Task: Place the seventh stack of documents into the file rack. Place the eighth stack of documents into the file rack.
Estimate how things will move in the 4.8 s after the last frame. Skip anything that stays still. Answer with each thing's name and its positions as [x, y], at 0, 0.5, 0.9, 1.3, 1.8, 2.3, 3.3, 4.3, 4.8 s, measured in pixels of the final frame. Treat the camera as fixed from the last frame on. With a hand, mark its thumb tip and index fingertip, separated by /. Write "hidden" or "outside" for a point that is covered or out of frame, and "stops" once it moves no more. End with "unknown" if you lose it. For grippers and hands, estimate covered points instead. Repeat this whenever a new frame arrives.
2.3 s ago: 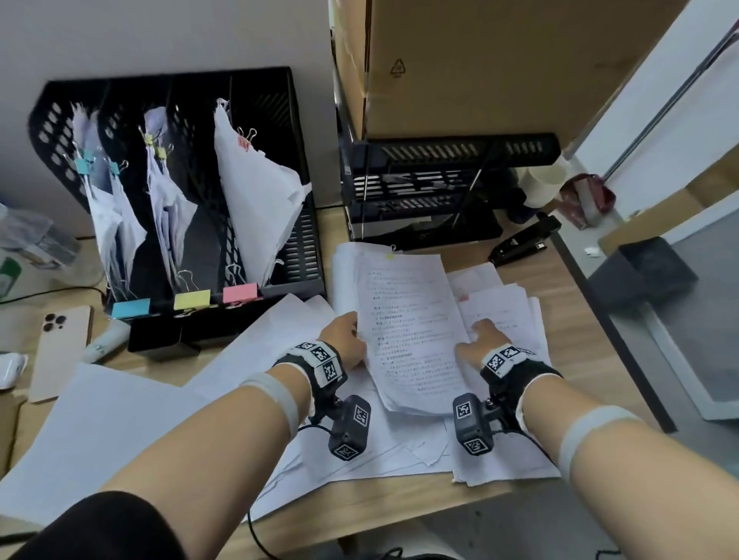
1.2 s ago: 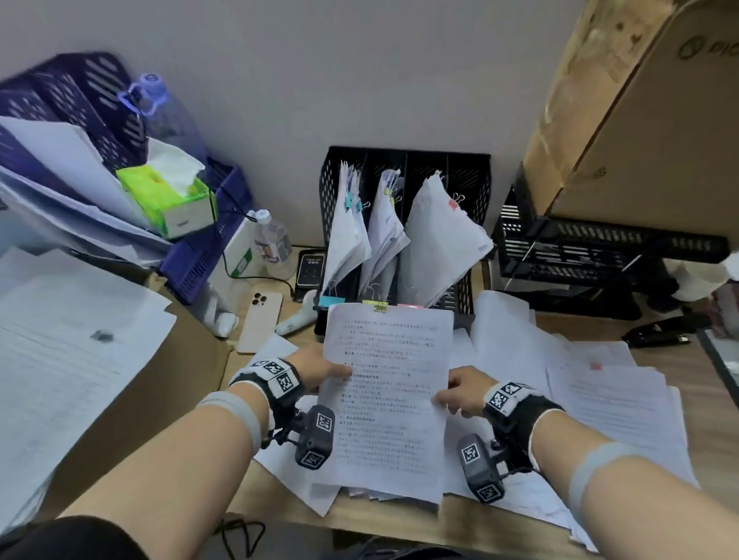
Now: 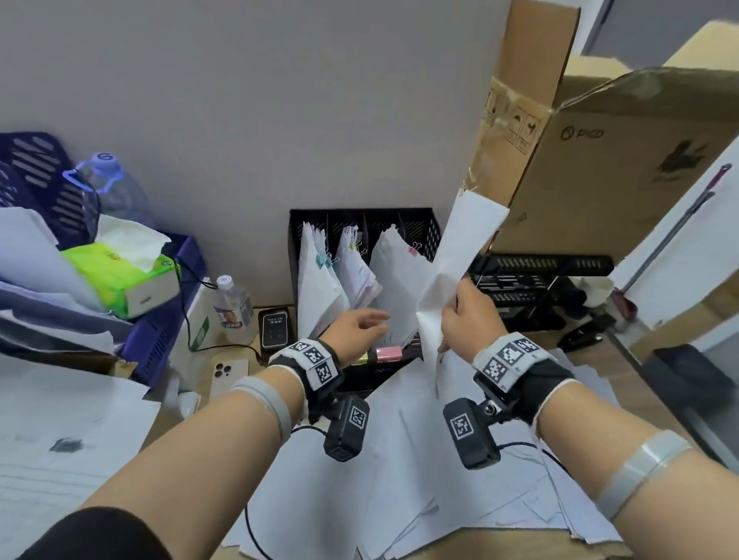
printed document stack with yellow clip: [453, 271] [419, 262] [363, 233] [376, 246] [391, 257] [359, 257] [366, 276] hidden hidden
left hand: [388, 327]/[393, 316] [362, 328]/[349, 289] [344, 323]/[335, 278] [339, 316]/[328, 285] [339, 301]/[331, 282] [338, 303]/[338, 274] [352, 315]/[359, 293] [540, 419]/[516, 410] [533, 409]/[524, 421]
right hand: [453, 306]/[441, 302] [420, 289]/[412, 262] [370, 256]/[356, 236] [381, 273]/[369, 245] [390, 280]/[382, 254] [355, 274]/[355, 259] [365, 310]/[367, 329] [621, 458]/[633, 444] [627, 450]/[629, 443]

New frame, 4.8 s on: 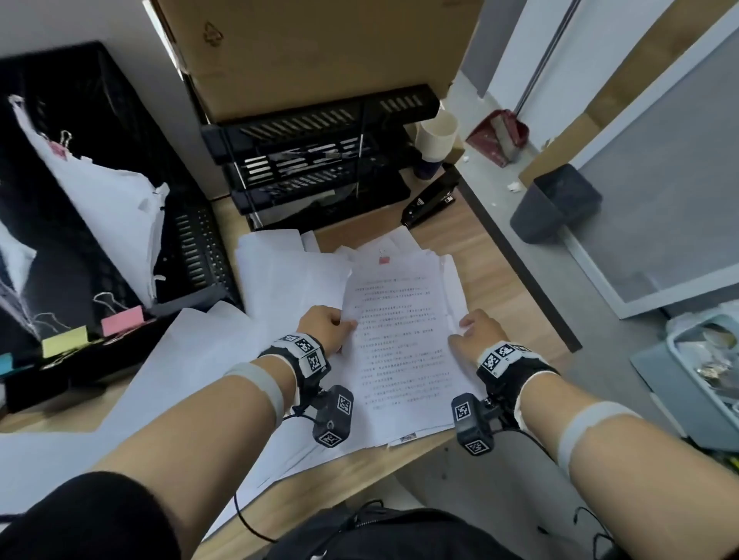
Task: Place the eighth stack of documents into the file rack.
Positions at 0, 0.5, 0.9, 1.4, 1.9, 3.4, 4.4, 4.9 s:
printed document stack with pink clip: [401, 341] [320, 407] [224, 426] [139, 454] outside outside [25, 161] [29, 185]
left hand: [355, 323]/[347, 338] [270, 377]/[277, 367] [173, 413]/[174, 386] [28, 441]/[43, 424] outside [7, 271]/[44, 275] [35, 284]/[57, 269] [58, 273]/[84, 262]
right hand: [455, 338]/[463, 326] [371, 357]/[367, 355] [276, 384]/[279, 374] [188, 392]/[199, 372] outside/[2, 233] [2, 187]/[18, 183] [68, 250]/[88, 249] [72, 246]/[82, 264]

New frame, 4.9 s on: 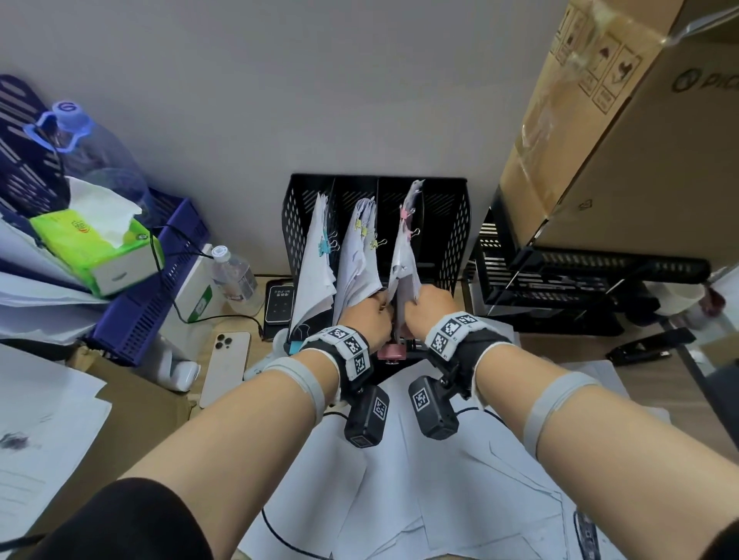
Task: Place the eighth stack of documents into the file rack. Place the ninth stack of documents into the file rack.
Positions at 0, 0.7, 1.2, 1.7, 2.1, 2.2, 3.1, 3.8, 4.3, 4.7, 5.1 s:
printed document stack with pink clip: [405, 252] [418, 276] [418, 276] [418, 276] [418, 276] [418, 276] [418, 276] [418, 276] [418, 276] hidden hidden
black-striped document stack with pink clip: [636, 463] [636, 463] [630, 501] [590, 476] [487, 446] [475, 458] [465, 448] [550, 371] [524, 331] [507, 310] [447, 263]
left hand: [389, 307]/[394, 304] [521, 401]/[522, 412] [583, 466]/[552, 440] [544, 440]/[542, 430] [447, 423]/[439, 397] [443, 434]/[426, 402] [418, 435]/[417, 433] [472, 391]/[490, 359] [426, 361]/[430, 322] [417, 304]/[387, 287] [366, 288]/[360, 289]
right hand: [412, 296]/[413, 309] [538, 429]/[536, 437] [681, 542]/[700, 521] [642, 490]/[662, 473] [539, 432]/[537, 431] [531, 444]/[520, 438] [503, 429]/[502, 407] [472, 367]/[459, 397] [507, 364]/[508, 384] [490, 347]/[492, 359] [445, 296]/[440, 298]

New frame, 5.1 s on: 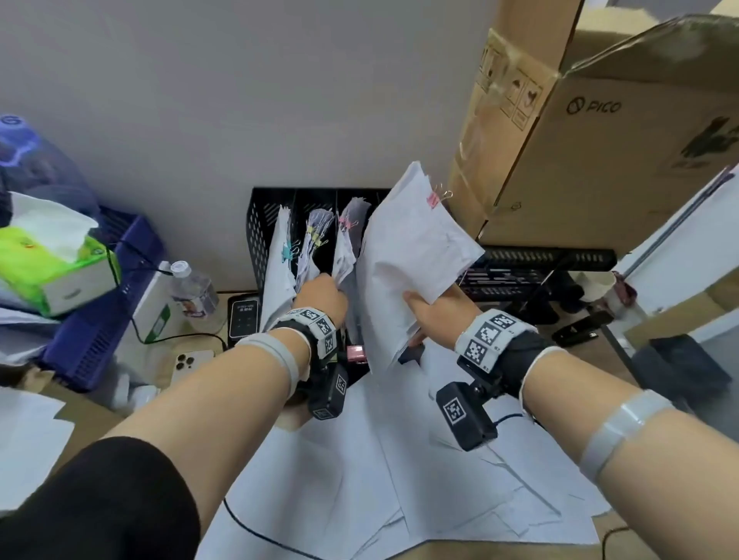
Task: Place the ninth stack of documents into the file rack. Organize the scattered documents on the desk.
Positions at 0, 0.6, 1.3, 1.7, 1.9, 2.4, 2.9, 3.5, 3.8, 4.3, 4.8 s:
black-striped document stack with pink clip: [406, 260] [377, 220] [368, 266] [380, 271] [380, 271] hidden hidden hidden hidden hidden hidden
stack of blank white sheets: [283, 491] [283, 491] [283, 491] [283, 491] [283, 491] [242, 501] [286, 503] [463, 478] [524, 416] [504, 414] [521, 399]
left hand: [333, 290]/[327, 293] [334, 291]/[330, 293] [341, 303]/[338, 299] [351, 321]/[350, 331] [316, 348]/[324, 356] [201, 534]/[161, 526] [225, 487]/[183, 474] [425, 404]/[425, 403] [460, 384]/[449, 384] [452, 412]/[446, 394] [461, 396]/[475, 383]
right hand: [408, 288]/[403, 292] [381, 255]/[382, 262] [373, 293]/[378, 303] [369, 334]/[380, 351] [351, 372]/[361, 389] [311, 470]/[320, 431] [355, 445]/[350, 454] [506, 453]/[509, 424] [572, 411]/[567, 395] [539, 404]/[532, 381] [551, 398]/[554, 392]

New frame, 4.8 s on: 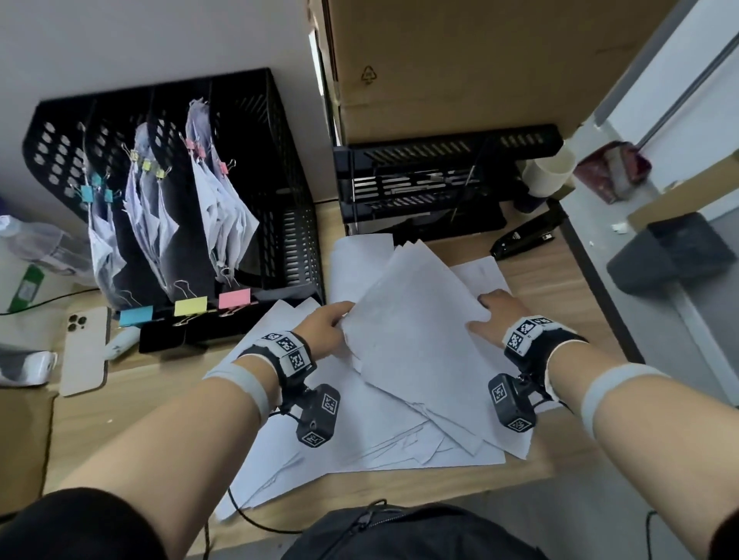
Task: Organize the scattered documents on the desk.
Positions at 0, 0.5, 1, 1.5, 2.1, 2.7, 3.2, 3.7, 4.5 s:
stack of blank white sheets: [421, 335] [425, 314] [478, 283] [451, 299] [374, 409] [399, 406] [489, 308] [513, 323] [315, 397]
left hand: [351, 338]/[372, 320] [351, 278]/[365, 291] [435, 295]/[432, 256] [405, 273]/[407, 261] [344, 352]/[338, 352] [364, 374]/[362, 345] [432, 311]/[440, 290] [385, 321]/[401, 312] [268, 379]/[276, 365]
right hand: [469, 324]/[478, 316] [482, 310]/[502, 283] [519, 305]/[531, 290] [491, 320]/[488, 310] [413, 437]/[426, 420] [449, 428]/[446, 418] [533, 359]/[558, 333] [561, 352]/[562, 342] [347, 417]/[350, 417]

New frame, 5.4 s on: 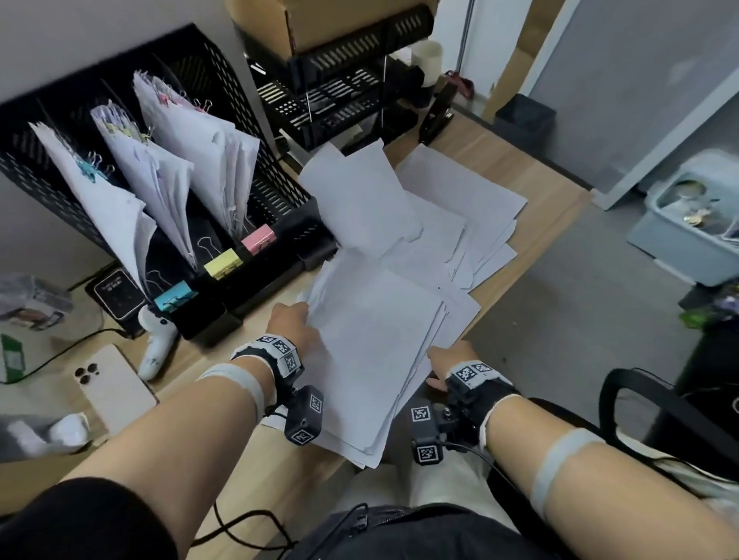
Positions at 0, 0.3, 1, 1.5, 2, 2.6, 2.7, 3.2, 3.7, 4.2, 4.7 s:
stack of blank white sheets: [369, 346] [376, 346] [361, 268] [355, 241] [359, 258] [346, 257] [341, 241] [452, 180] [431, 219] [423, 185] [408, 165]
creased white sheets: [360, 202] [360, 202] [360, 202] [360, 202] [360, 202] [360, 202] [358, 204] [346, 216] [328, 238] [287, 177] [174, 115]
left hand: [311, 335]/[307, 329] [324, 327]/[322, 314] [328, 277]/[312, 272] [324, 255]/[310, 233] [328, 267]/[317, 244] [311, 261]/[307, 248] [301, 237]/[299, 226] [354, 217]/[338, 243] [345, 268]/[343, 259] [290, 214]/[284, 197] [226, 187]/[193, 163]
right hand: [425, 355]/[443, 352] [425, 351]/[431, 353] [401, 269]/[399, 265] [391, 243]/[398, 217] [411, 266]/[410, 252] [392, 272]/[396, 282] [388, 246]/[394, 257] [498, 184]/[499, 190] [468, 203]/[466, 209] [460, 179]/[457, 186] [440, 171]/[441, 183]

